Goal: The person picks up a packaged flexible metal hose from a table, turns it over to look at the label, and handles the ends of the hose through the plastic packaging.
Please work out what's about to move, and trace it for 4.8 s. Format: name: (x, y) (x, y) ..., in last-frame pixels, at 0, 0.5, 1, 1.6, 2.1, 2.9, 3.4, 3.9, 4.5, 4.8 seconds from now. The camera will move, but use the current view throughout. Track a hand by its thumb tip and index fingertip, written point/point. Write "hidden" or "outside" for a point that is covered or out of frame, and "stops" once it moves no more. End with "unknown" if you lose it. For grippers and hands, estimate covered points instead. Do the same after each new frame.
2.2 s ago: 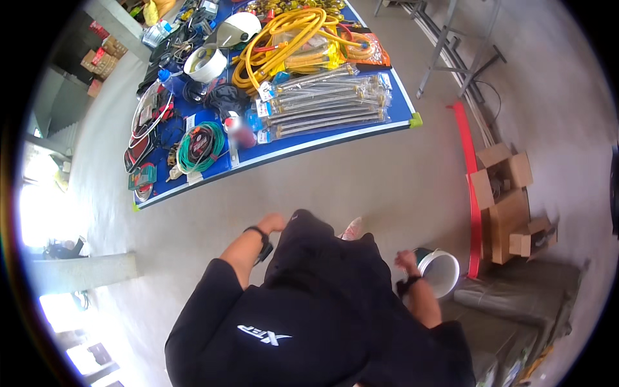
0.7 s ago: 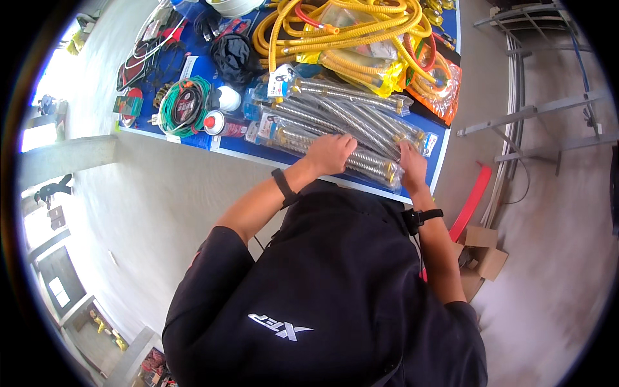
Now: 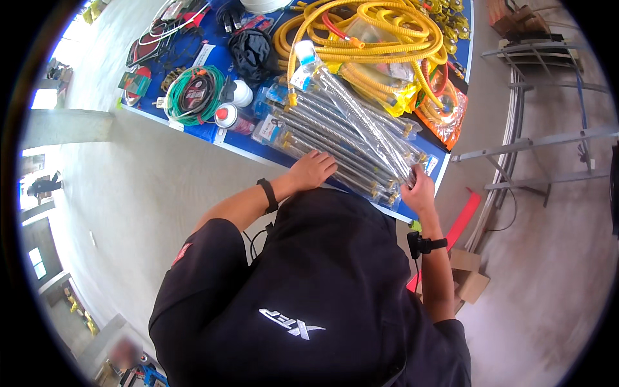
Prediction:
clear packet of flexible metal hoses: (372, 109) (372, 109) (372, 109) (353, 109) (348, 123) (377, 115) (378, 117) (382, 119) (378, 129) (379, 132)
clear packet of flexible metal hoses: (356, 118) (327, 139) (331, 141) (324, 137) hidden hidden hidden hidden hidden hidden
left hand: (324, 176)/(333, 166) (320, 178)/(332, 170) (321, 178)/(338, 148) (326, 176)/(341, 152) (329, 107)/(334, 110) (363, 93)/(367, 75) (340, 77)/(349, 73) (324, 72)/(342, 72) (328, 76)/(342, 75) (329, 83)/(342, 82)
right hand: (407, 184)/(412, 170) (389, 184)/(390, 169) (372, 172)/(374, 158) (381, 125)/(380, 115) (383, 141)/(384, 138) (389, 179)/(391, 178) (395, 192)/(397, 190) (401, 194)/(405, 192) (402, 195)/(406, 197) (406, 197)/(410, 200)

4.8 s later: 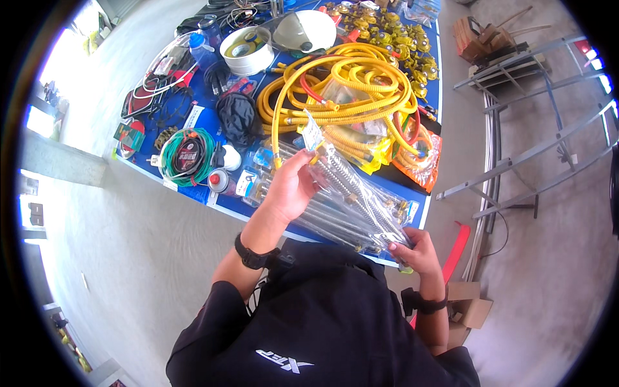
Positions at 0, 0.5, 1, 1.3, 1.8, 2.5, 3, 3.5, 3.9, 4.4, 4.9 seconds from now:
clear packet of flexible metal hoses: (356, 192) (359, 202) (375, 225) (376, 235) (375, 251) (374, 257) (384, 246) (402, 242) (401, 241) (402, 241) (400, 246)
left hand: (308, 150)/(320, 147) (324, 167)/(335, 166) (347, 189)/(358, 189) (348, 197)/(354, 203) (342, 214)/(349, 223) (345, 221)/(353, 223) (352, 214)/(353, 214) (373, 223)/(370, 207) (374, 231)/(365, 205) (371, 234)/(367, 210) (372, 239)/(367, 214)
right hand: (388, 245)/(393, 246) (382, 251)/(390, 251) (371, 241)/(373, 242) (372, 248)/(373, 247) (371, 261)/(372, 253) (373, 268)/(368, 271) (384, 257)/(381, 260) (404, 263)/(405, 257) (411, 261)/(412, 249) (414, 256)/(416, 242) (412, 256)/(405, 245)

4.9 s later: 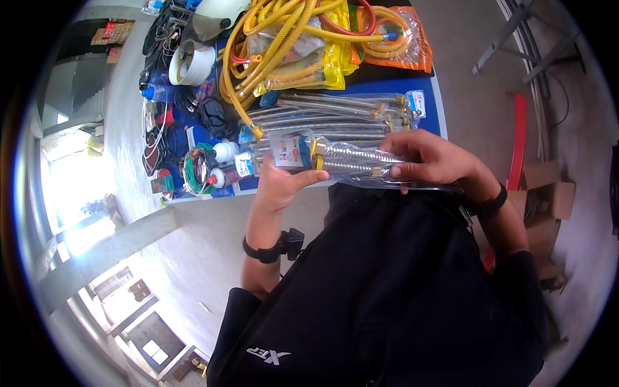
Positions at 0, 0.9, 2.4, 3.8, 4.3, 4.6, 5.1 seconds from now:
clear packet of flexible metal hoses: (375, 164) (363, 162) (366, 165) (363, 169) (360, 170) stops
left hand: (326, 173)/(315, 147) (315, 170)/(304, 149) (300, 153)/(316, 145) (316, 167)/(304, 147) (305, 163)/(296, 145) (303, 163)/(296, 146) (303, 162)/(300, 142)
right hand: (392, 174)/(382, 161) (380, 175)/(374, 150) (370, 178)/(364, 158) (377, 172)/(377, 162) (377, 174)/(375, 161) (376, 174)/(375, 165) (373, 173)/(378, 167)

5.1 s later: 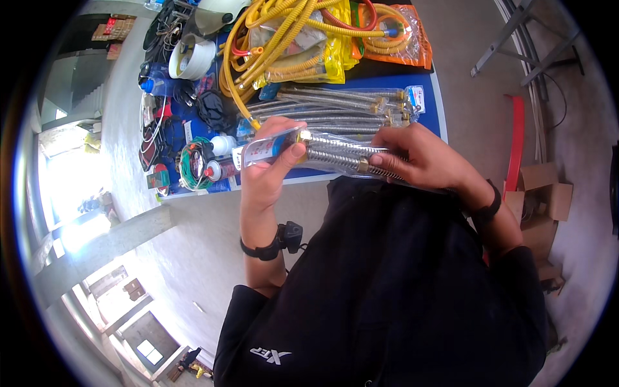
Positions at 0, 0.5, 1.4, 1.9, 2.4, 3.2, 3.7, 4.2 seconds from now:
clear packet of flexible metal hoses: (360, 159) (356, 146) (415, 78) (408, 44) (442, 45) (428, 94) (396, 113) (342, 102)
left hand: (303, 147)/(301, 127) (314, 146)/(310, 123) (318, 114)/(327, 109) (344, 132)/(353, 132) (367, 131)/(348, 97) (377, 158)/(363, 124) (346, 190)/(340, 128) (287, 164)/(273, 135)
right hand: (375, 159)/(379, 155) (375, 144)/(376, 158) (507, 98)/(510, 58) (453, 38)/(454, 33) outside (403, 129)/(385, 98) (388, 140)/(370, 112) (299, 155)/(303, 112)

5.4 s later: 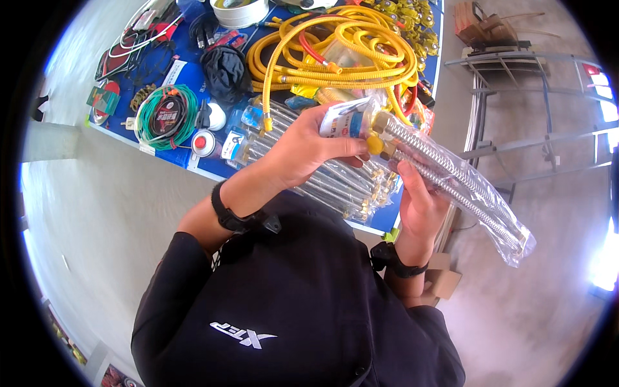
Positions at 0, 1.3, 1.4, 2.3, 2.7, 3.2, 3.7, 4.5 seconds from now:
clear packet of flexible metal hoses: (440, 174) (439, 179) (439, 179) (402, 163) (406, 175) (409, 186) (416, 198) (413, 192)
left hand: (363, 145)/(369, 118) (381, 173)/(382, 140) (380, 173)/(381, 142) (369, 158)/(366, 134) (357, 162)/(351, 137) (344, 179)/(344, 149) (357, 177)/(355, 151) (363, 170)/(365, 151)
right hand: (400, 165)/(419, 137) (408, 169)/(414, 145) (405, 171)/(414, 145) (398, 165)/(389, 143) (383, 164)/(384, 140) (374, 184)/(370, 165) (382, 182)/(383, 167) (383, 181)/(390, 165)

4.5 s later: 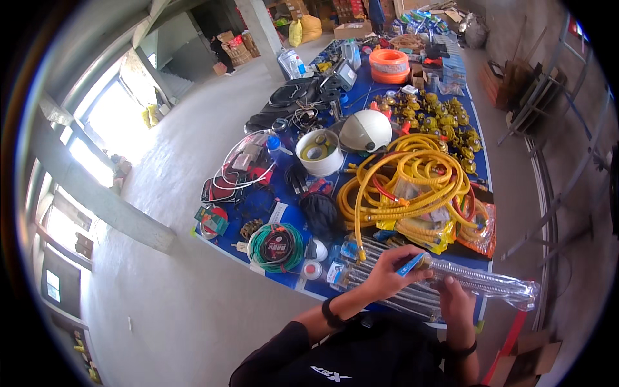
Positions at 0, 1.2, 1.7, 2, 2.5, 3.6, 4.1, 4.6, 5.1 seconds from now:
clear packet of flexible metal hoses: (469, 279) (458, 267) (461, 274) (461, 272) (462, 273) (465, 272) (464, 272) (468, 278) (470, 283)
left hand: (428, 272)/(427, 259) (416, 269)/(416, 248) (414, 268)/(419, 256) (422, 267)/(423, 259) (428, 272)/(430, 265) (415, 274)/(423, 262) (417, 268)/(421, 259) (415, 275)/(421, 257) (420, 281)/(425, 267)
right hand: (448, 278)/(452, 264) (446, 270)/(444, 263) (451, 273)/(447, 258) (456, 271)/(449, 259) (459, 274)/(454, 262) (462, 273)/(461, 258) (458, 273)/(456, 258) (453, 277)/(456, 262) (452, 281)/(456, 269)

